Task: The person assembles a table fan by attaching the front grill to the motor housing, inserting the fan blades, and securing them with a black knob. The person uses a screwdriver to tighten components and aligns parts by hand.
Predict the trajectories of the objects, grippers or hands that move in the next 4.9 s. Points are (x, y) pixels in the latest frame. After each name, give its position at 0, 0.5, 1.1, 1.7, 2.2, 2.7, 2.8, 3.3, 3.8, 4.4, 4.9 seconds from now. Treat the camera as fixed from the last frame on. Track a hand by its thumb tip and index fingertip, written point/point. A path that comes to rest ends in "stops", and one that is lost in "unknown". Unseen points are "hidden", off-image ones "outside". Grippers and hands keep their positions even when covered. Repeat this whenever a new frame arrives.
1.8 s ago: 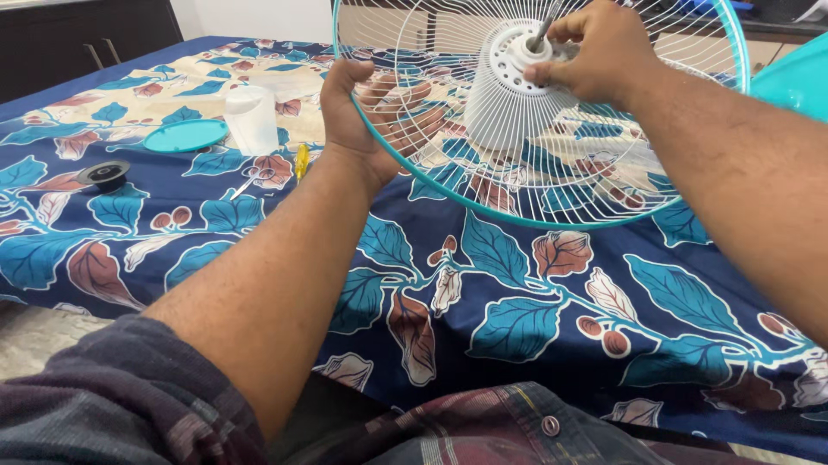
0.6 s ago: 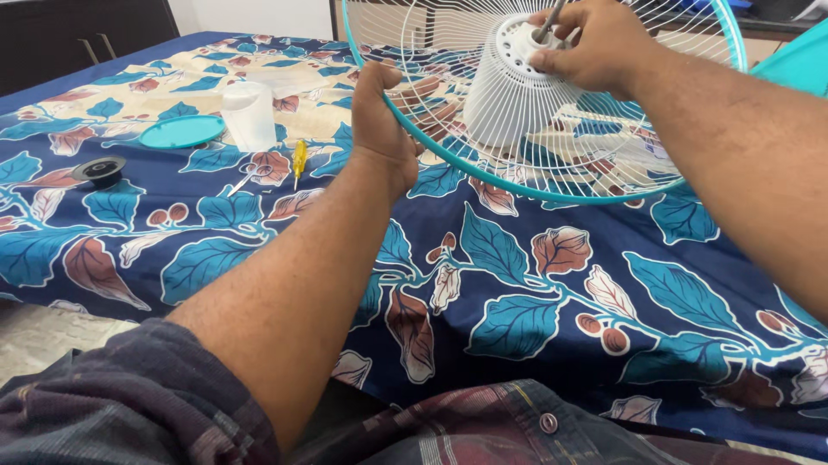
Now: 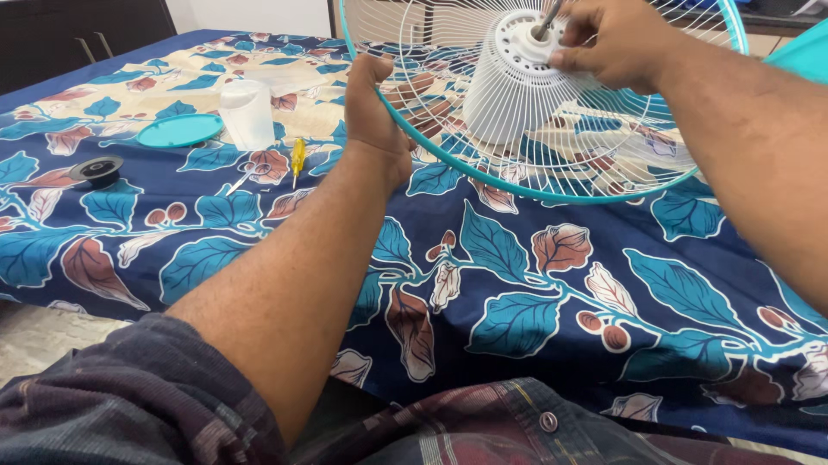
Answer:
teal table fan with white wire grill: (541, 67) (539, 69) (542, 75) (542, 75) (538, 72) (540, 80) (539, 80) stops
white plastic lock nut: (536, 37) (533, 39) (534, 44) (536, 45) (533, 44) (533, 59) (531, 60) (523, 62) stops
left hand: (383, 61)/(394, 56) (376, 75)/(391, 60) (373, 94)/(385, 69) (375, 98)/(386, 71) (374, 103)/(385, 77) (464, 78)/(446, 27) (497, 121)/(490, 61) (510, 141)/(487, 40) (496, 195)/(474, 53) stops
right hand: (553, 64)/(561, 38) (516, 55)/(560, 68) (545, 76)/(556, 36) (528, 81)/(563, 40) (521, 70)/(565, 36) (546, 96)/(544, 35) (541, 98)/(545, 39) (504, 83)/(555, 65) (544, 86)/(525, 39) (500, 90)/(556, 65) (523, 90)/(521, 22)

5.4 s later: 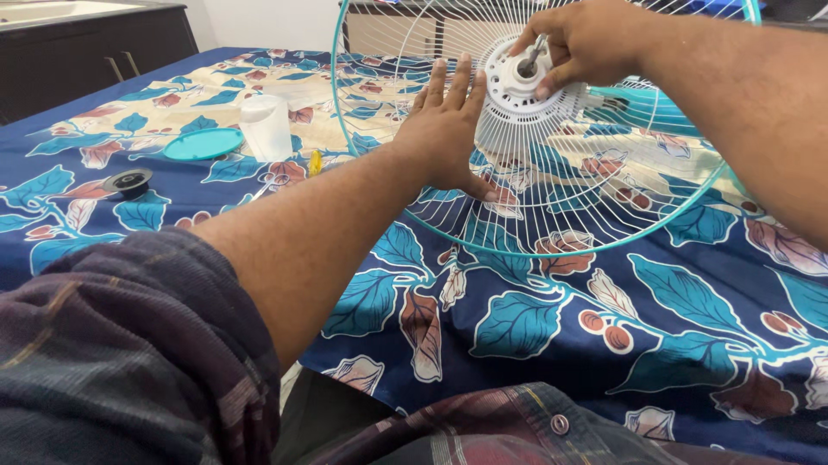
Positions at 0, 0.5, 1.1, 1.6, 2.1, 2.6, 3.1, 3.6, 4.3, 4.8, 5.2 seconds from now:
left hand: (487, 204)/(477, 70) (489, 205)/(475, 72) (488, 202)/(475, 73) (489, 202)/(476, 77) (482, 187)/(472, 93) (343, 117)/(350, 123) (354, 125)/(365, 125) (255, 118)/(260, 127) (240, 168)/(235, 152) (201, 152)/(220, 160) (221, 153)/(216, 153)
right hand: (541, 97)/(522, 44) (538, 101)/(522, 45) (506, 93)/(545, 58) (502, 88)/(545, 79) (547, 101)/(572, 105) (705, 123)/(659, 139) (702, 128)/(675, 142) (671, 117)/(717, 98) (247, 188)/(263, 148) (256, 149)/(263, 157) (280, 135)/(287, 129)

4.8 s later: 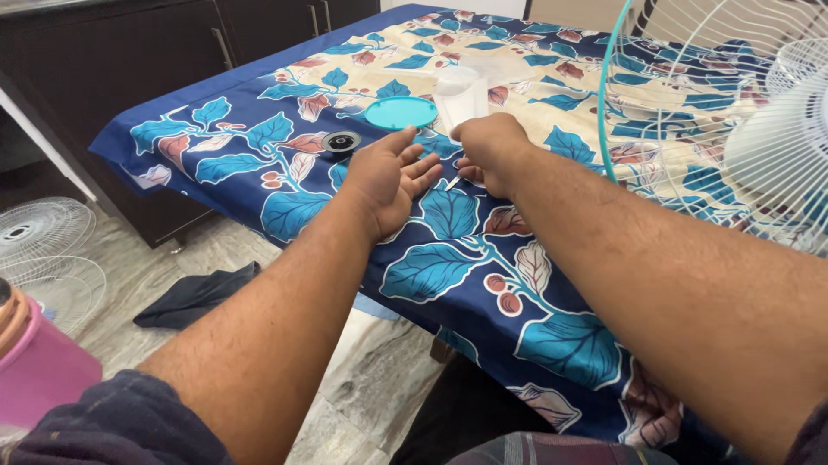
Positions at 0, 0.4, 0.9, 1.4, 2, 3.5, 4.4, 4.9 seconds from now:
teal table fan with white wire grill: (757, 116) (757, 116) (757, 116) (757, 116) (757, 116) (757, 116) outside outside
translucent white fan blades: (462, 97) (462, 98) (423, 38) (470, 5) outside outside outside outside
left hand: (409, 130)/(415, 138) (429, 136)/(416, 131) (318, 98)/(339, 115) (291, 72)/(311, 48) outside (597, 135)/(554, 115) (661, 180)/(570, 107) (659, 182)/(570, 110)
right hand: (454, 134)/(456, 142) (484, 123)/(489, 116) (505, 120)/(496, 95) (724, 102)/(708, 77) outside outside outside outside

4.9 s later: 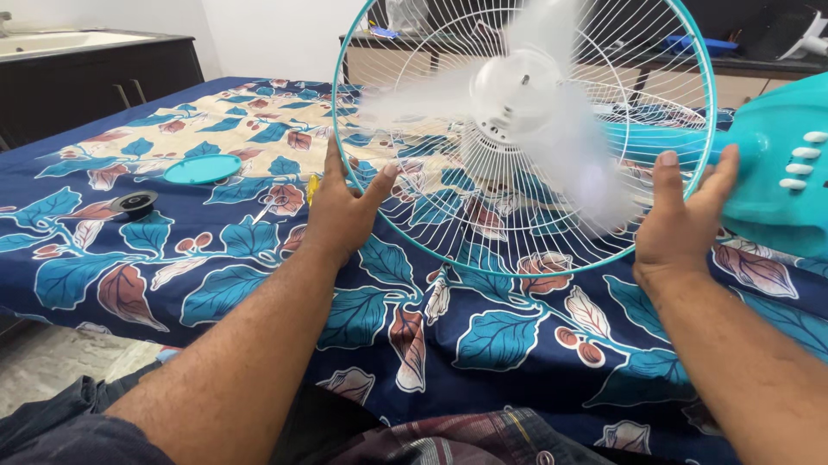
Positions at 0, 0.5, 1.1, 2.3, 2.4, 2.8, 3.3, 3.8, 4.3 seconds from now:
left hand: (392, 174)/(327, 134) (393, 172)/(330, 137) (284, 130)/(350, 133) (301, 131)/(350, 135) (301, 130)/(351, 134) (249, 108)/(311, 110) (105, 98)/(163, 101) (270, 222)/(253, 210) (274, 223)/(255, 208)
right hand: (664, 157)/(731, 148) (715, 157)/(689, 156) (745, 153)/(627, 161) (740, 155)/(630, 161) (741, 154)/(630, 158) (765, 148)/(667, 137) (510, 175)/(565, 122) (290, 303)/(283, 254) (274, 267)/(303, 219)

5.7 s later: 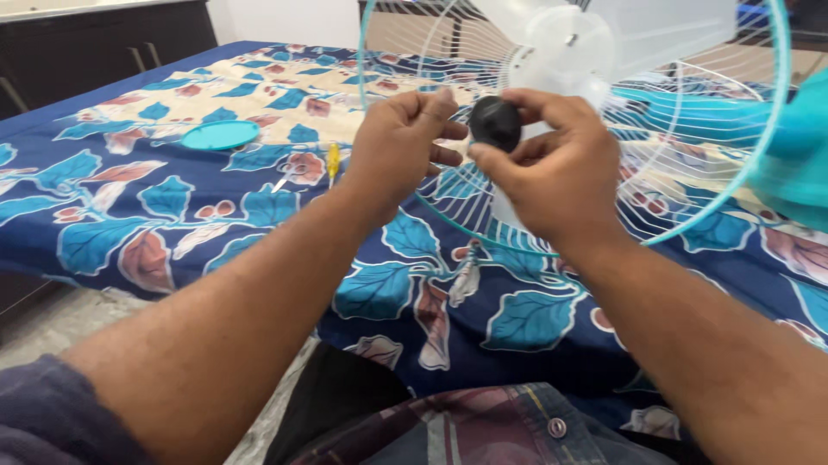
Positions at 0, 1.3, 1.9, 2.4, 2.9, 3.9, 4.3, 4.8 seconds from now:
black knob: (494, 124) (649, 155) (602, 174) (562, 191) (563, 180) (600, 116) (609, 11) (569, 39)
left hand: (445, 93)/(455, 114) (514, 178)/(513, 168) (535, 176)/(537, 149) (546, 208)/(542, 179) (546, 203)/(548, 163) (521, 176)/(518, 133) (516, 182)/(515, 173) (512, 185)/(505, 184)
right hand: (478, 151)/(506, 101) (684, 137)/(644, 158) (570, 189)/(616, 151) (549, 213)/(592, 153) (549, 206)/(621, 143) (584, 139)/(615, 99) (636, 3)/(624, 1) (558, 57)/(571, 20)

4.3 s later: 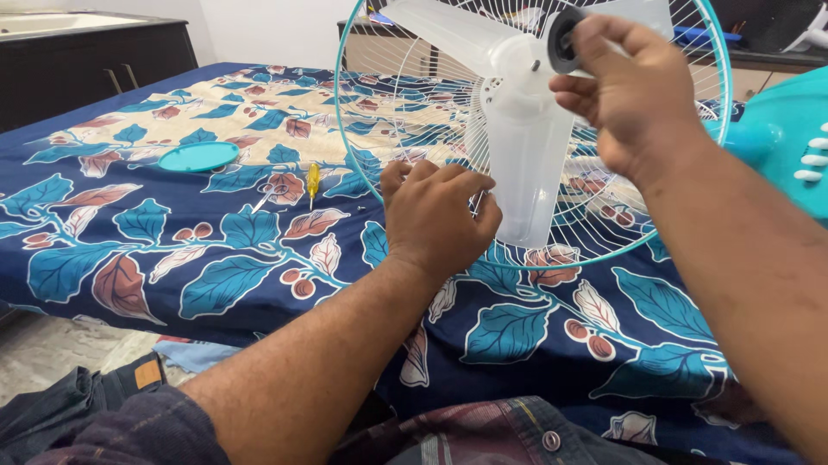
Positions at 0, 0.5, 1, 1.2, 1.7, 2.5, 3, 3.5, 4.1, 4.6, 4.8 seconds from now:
black knob: (567, 40) (533, 64) (526, 68) (522, 67) (524, 67) (526, 68) (525, 70) (524, 69) (531, 68) (526, 67) (523, 68)
left hand: (488, 200)/(487, 191) (484, 203)/(478, 201) (503, 143)/(483, 124) (500, 143)/(489, 143) (504, 148)/(491, 144) (505, 149)/(489, 149) (506, 149)/(490, 150) (507, 153)/(487, 140) (490, 209)/(476, 169) (484, 209)/(476, 180) (481, 210)/(475, 181)
right hand: (589, 34)/(579, 31) (523, 81)/(532, 48) (523, 86)/(533, 48) (529, 88)/(520, 47) (498, 82)/(551, 64) (533, 82)/(535, 42) (519, 79)/(536, 51) (513, 77)/(545, 44) (520, 77)/(541, 33) (522, 73)/(537, 38) (513, 82)/(539, 57)

